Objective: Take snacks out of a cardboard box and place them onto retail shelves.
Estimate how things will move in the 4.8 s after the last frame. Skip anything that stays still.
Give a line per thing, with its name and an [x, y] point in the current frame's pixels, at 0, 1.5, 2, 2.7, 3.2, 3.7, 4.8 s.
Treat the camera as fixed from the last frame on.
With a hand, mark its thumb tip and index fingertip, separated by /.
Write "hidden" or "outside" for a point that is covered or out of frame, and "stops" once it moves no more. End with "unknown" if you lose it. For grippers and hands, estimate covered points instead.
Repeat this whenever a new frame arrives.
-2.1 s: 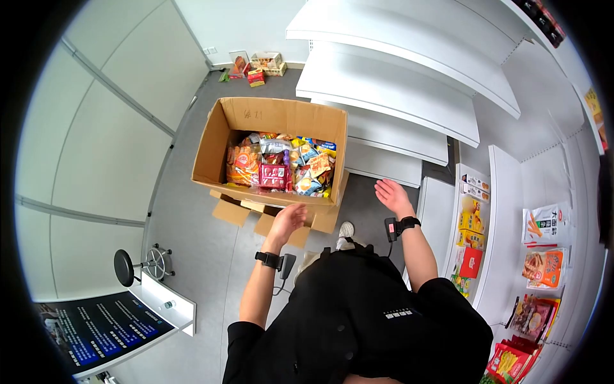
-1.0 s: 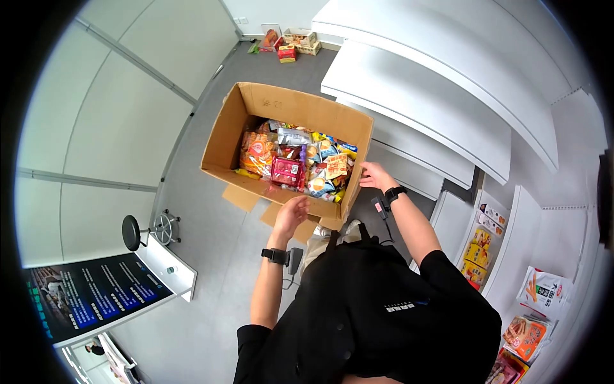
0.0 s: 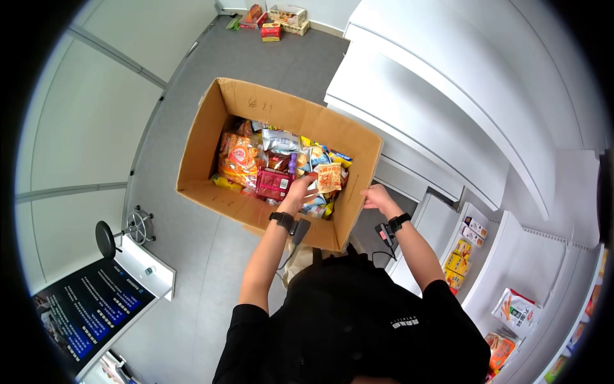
purple ball candy stick with red end: [293, 165] [314, 170] [312, 210] [354, 257] [404, 325] [396, 352] [402, 349]
left hand: [312, 177]/[316, 178] [303, 153]/[303, 146] [306, 200]/[307, 183] [331, 233]/[333, 247] [404, 308]/[390, 323] [400, 340]/[389, 349] [387, 333]/[387, 334]
right hand: [361, 191]/[358, 193] [361, 192]/[356, 191] [345, 214]/[338, 223] [370, 283]/[365, 280] [402, 337]/[399, 330] [390, 361]/[386, 357] [391, 355]/[389, 353]

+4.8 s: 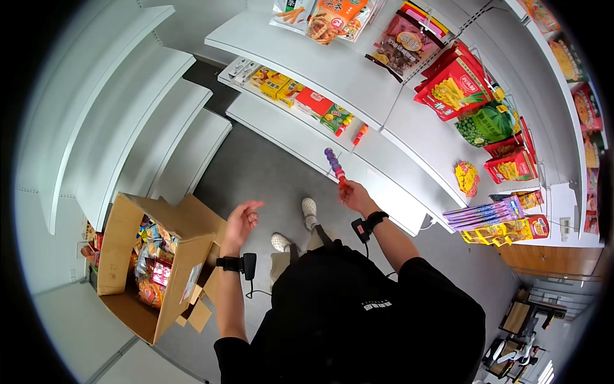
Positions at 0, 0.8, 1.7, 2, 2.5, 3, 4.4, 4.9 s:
purple ball candy stick with red end: [335, 165] [353, 134] stops
left hand: [247, 203]/[253, 203] [263, 185]/[269, 186] [269, 188]/[276, 188] [270, 191]/[278, 190] [268, 190]/[276, 189] [253, 203]/[260, 202] [178, 281]/[182, 276] [154, 271]/[157, 265]
right hand: [346, 180]/[342, 183] [352, 138]/[351, 139] [351, 130]/[348, 131] [349, 132]/[348, 132] [352, 131]/[350, 133] [347, 132]/[346, 132] [221, 146]/[221, 148] [151, 176]/[156, 181]

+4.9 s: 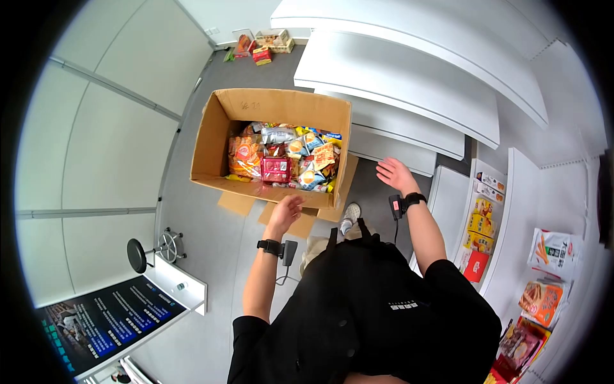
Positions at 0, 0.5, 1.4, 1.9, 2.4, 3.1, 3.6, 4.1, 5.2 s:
dark red snack box: [276, 169] [276, 169] [281, 170] [281, 170] [275, 171] [307, 158] [388, 212] [441, 273] [454, 282]
left hand: [292, 196]/[300, 196] [286, 186]/[291, 187] [289, 162]/[285, 158] [280, 166]/[280, 157] [279, 167]/[275, 159] [290, 164]/[293, 149] [358, 210]/[374, 201] [415, 270]/[433, 264] [412, 237]/[417, 230]
right hand: [390, 157]/[383, 158] [340, 148]/[342, 151] [345, 151]/[346, 160] [344, 150]/[346, 160] [347, 156]/[348, 159] [345, 159]/[347, 169] [402, 221]/[387, 222] [438, 282]/[433, 279] [445, 287]/[443, 285]

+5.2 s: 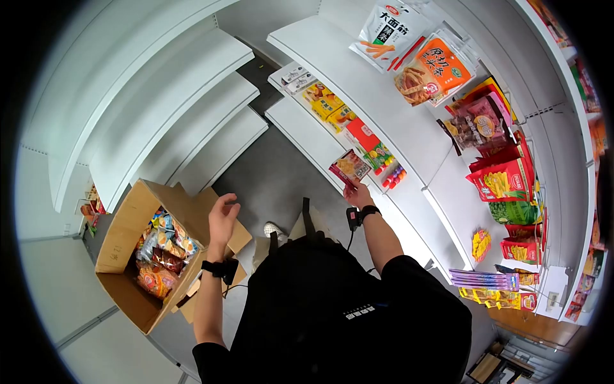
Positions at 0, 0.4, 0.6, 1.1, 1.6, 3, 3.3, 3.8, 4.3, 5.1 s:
open cardboard box of snacks: [153, 254] [153, 254] [153, 254] [153, 254] [153, 254] [153, 254] [153, 254] [157, 256] [162, 257] [167, 255]
dark red snack box: [350, 168] [357, 151] [361, 145] [357, 137] [358, 138] [368, 130] stops
left hand: [237, 206]/[234, 196] [241, 195]/[239, 189] [249, 189]/[247, 184] [260, 184]/[257, 181] [249, 192]/[247, 188] [186, 310]/[186, 306] [175, 303]/[175, 298] [157, 291]/[159, 287] [148, 276]/[150, 273] [146, 268]/[152, 273]
right hand: [354, 178]/[351, 180] [359, 161]/[355, 162] [366, 150]/[362, 152] [369, 139]/[365, 139] [371, 139]/[366, 136] [223, 192]/[226, 195] [180, 202]/[187, 204] [152, 209]/[159, 206] [164, 203]/[169, 204] [165, 200]/[171, 199]

